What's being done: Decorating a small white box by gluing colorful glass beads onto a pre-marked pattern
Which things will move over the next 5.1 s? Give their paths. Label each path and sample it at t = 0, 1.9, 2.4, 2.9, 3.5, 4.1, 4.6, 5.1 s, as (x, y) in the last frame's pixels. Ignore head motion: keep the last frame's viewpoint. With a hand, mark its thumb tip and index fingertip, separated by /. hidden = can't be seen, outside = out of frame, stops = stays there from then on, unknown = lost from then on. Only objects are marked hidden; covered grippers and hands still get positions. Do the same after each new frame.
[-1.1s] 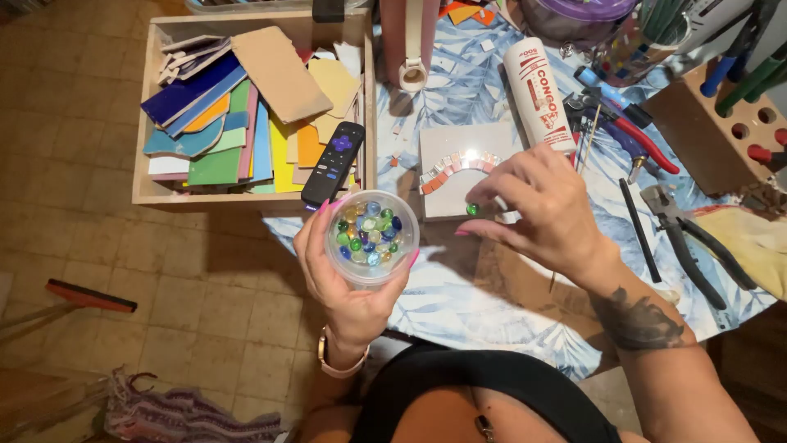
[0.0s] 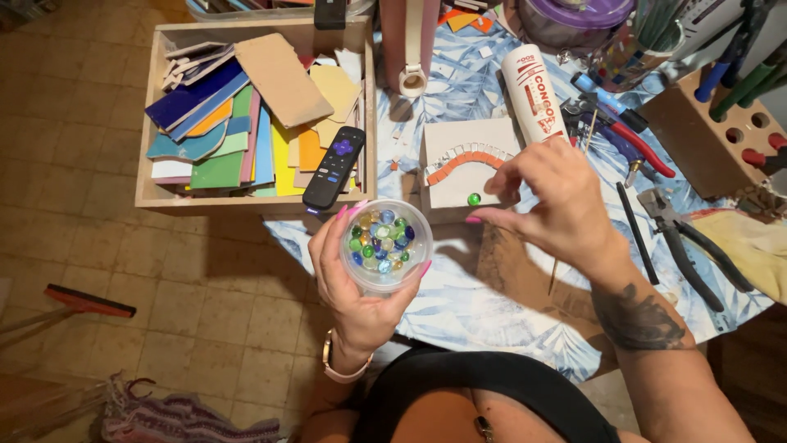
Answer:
green glass bead: (473, 199) (473, 199) (473, 199) (473, 199) (473, 199) (515, 226) (498, 245) (494, 250)
small white box with mosaic arc: (471, 166) (471, 166) (471, 166) (471, 166) (471, 167) (519, 195) (502, 212) (497, 217)
left hand: (426, 263)/(342, 214) (367, 246)/(346, 203) (359, 261)/(349, 232) (419, 254)/(402, 211) (467, 228)/(419, 131) (502, 253)/(474, 145) (487, 268)/(460, 164) (484, 273)/(455, 166)

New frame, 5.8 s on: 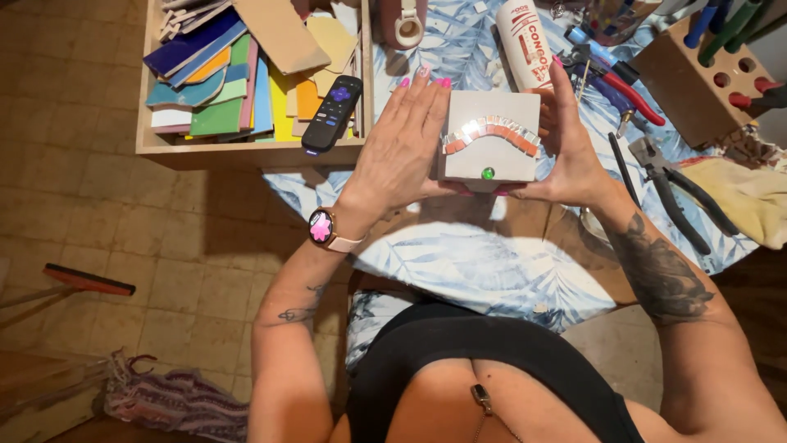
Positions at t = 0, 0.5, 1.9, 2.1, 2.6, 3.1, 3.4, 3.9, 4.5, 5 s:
white glue bottle: (528, 53) (528, 53) (528, 53) (528, 53) (528, 53) (526, 36) (548, 28) (643, 21) (653, 5) (610, 11)
left hand: (476, 198)/(445, 87) (472, 195)/(446, 85) (413, 136)/(399, 86) (412, 159)/(400, 117) (393, 151)/(380, 114) (334, 133)/(302, 97) (361, 124)/(335, 86) (513, 159)/(511, 151) (536, 221)/(542, 211) (555, 232)/(557, 228)
right hand: (504, 193)/(557, 61) (503, 190)/(557, 62) (661, 100)/(701, 55) (666, 112)/(697, 81) (608, 88)/(631, 58) (505, 82)/(559, 53) (534, 50)/(570, 27) outside outside outside

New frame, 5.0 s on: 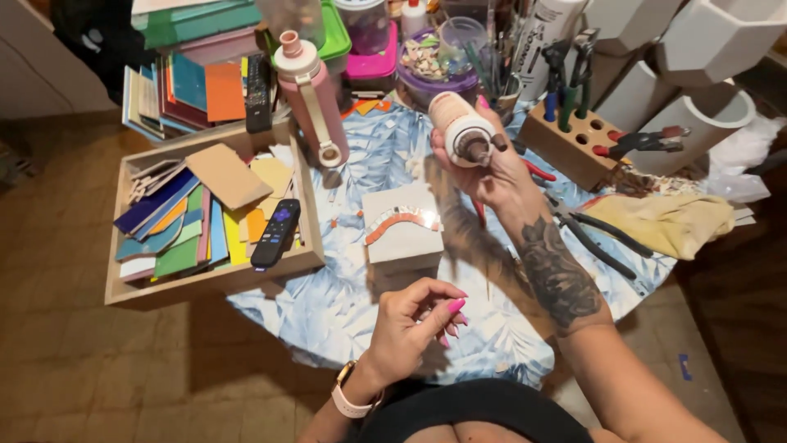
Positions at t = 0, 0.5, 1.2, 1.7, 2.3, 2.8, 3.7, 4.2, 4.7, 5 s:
white glue bottle: (461, 127) (475, 125) (446, 319) (413, 327) (403, 324) (396, 322) (407, 317) stops
thin wooden skewer: (484, 246) (484, 246) (484, 246) (484, 246) (484, 214) (520, 291) (567, 305) (564, 273) (563, 259) (569, 303)
left hand: (458, 304)/(463, 300) (451, 308)/(446, 309) (399, 383)/(347, 357) (434, 341)/(415, 301) (437, 333)/(410, 305) (425, 322)/(404, 312) (441, 321)/(421, 301) (445, 320)/(430, 300) (435, 316)/(421, 297) (435, 318)/(420, 299)
right hand: (479, 102)/(436, 123) (493, 95)/(448, 124) (432, 275)/(397, 257) (472, 249)/(471, 251) (481, 254)/(497, 256) (540, 289)/(502, 275) (495, 318)/(468, 307) (489, 301)/(462, 304) (458, 298)/(441, 300) (445, 317)/(425, 313)

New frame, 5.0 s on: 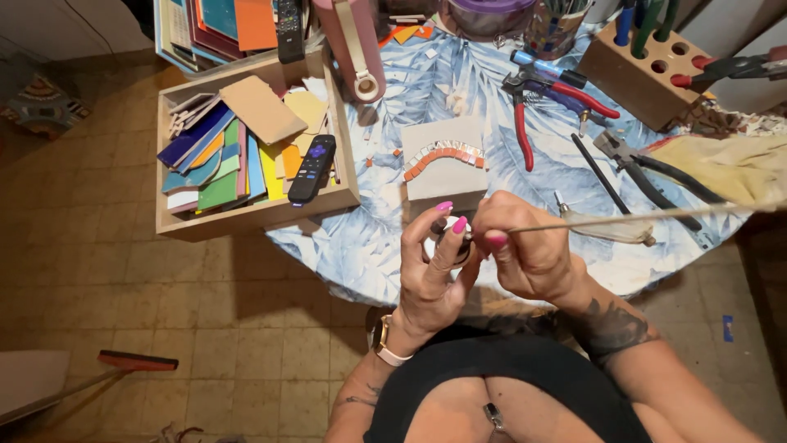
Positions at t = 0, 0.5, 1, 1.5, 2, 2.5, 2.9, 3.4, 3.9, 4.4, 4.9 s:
thin wooden skewer: (639, 217) (640, 185) (647, 193) (649, 145) (561, 154) (517, 173) (561, 168) (534, 166) stops
left hand: (474, 246)/(461, 222) (475, 247)/(462, 224) (477, 247)/(465, 223) (481, 248)/(465, 222) (479, 246)/(463, 220) (476, 248)/(462, 223) (478, 243)/(462, 219) (486, 250)/(472, 221) (484, 248)/(466, 220) (471, 236)/(443, 203) (469, 228)/(439, 200)
right hand: (489, 236)/(467, 234) (524, 221)/(496, 232) (521, 222)/(496, 232) (527, 205)/(500, 221) (506, 195)/(486, 212) (493, 194)/(478, 210) (540, 174)/(540, 211) (462, 243)/(470, 221) (452, 238)/(486, 232) (449, 231)/(437, 214) (453, 206)/(445, 202)

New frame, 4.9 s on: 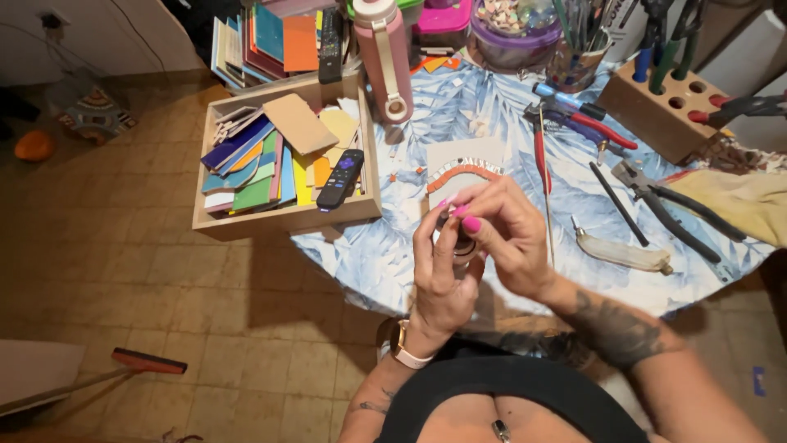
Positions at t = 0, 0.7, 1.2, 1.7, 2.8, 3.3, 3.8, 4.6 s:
white glue bottle: (457, 246) (462, 248) (456, 251) (453, 256) (444, 258) (456, 274) (465, 268) (456, 262)
thin wooden skewer: (546, 187) (546, 187) (546, 187) (546, 187) (546, 187) (546, 187) (546, 187) (674, 194)
left hand: (482, 244)/(455, 215) (486, 246)/(458, 218) (475, 252)/(450, 222) (473, 257)/(449, 223) (470, 269)/(444, 225) (475, 285)/(459, 245) (475, 278)/(474, 242) (464, 257)/(471, 234)
right hand: (468, 220)/(461, 217) (483, 198)/(468, 220) (462, 241)/(455, 222) (461, 244)/(455, 230) (442, 243)/(448, 230) (453, 267)/(443, 239) (505, 257)/(460, 242) (591, 195)/(597, 187)

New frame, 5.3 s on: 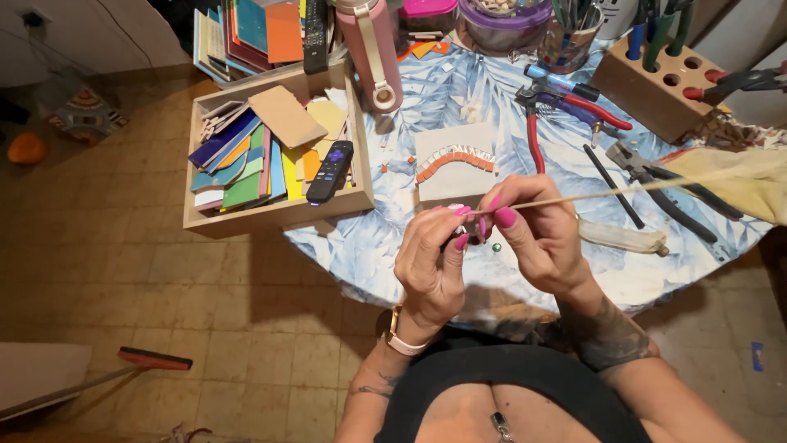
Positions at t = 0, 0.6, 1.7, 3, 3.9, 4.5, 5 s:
thin wooden skewer: (621, 190) (631, 173) (627, 115) (648, 124) (643, 167) (634, 117) (574, 114)
left hand: (461, 238)/(463, 215) (470, 235)/(471, 215) (473, 232)/(473, 215) (480, 236)/(480, 218) (484, 234)/(481, 217) (482, 235)/(477, 220) (483, 237)/(480, 223)
right hand: (498, 212)/(492, 205) (500, 212)/(486, 219) (498, 201)/(486, 217) (511, 201)/(496, 216) (512, 210)/(496, 220) (503, 202)/(488, 217) (502, 197)/(488, 213)

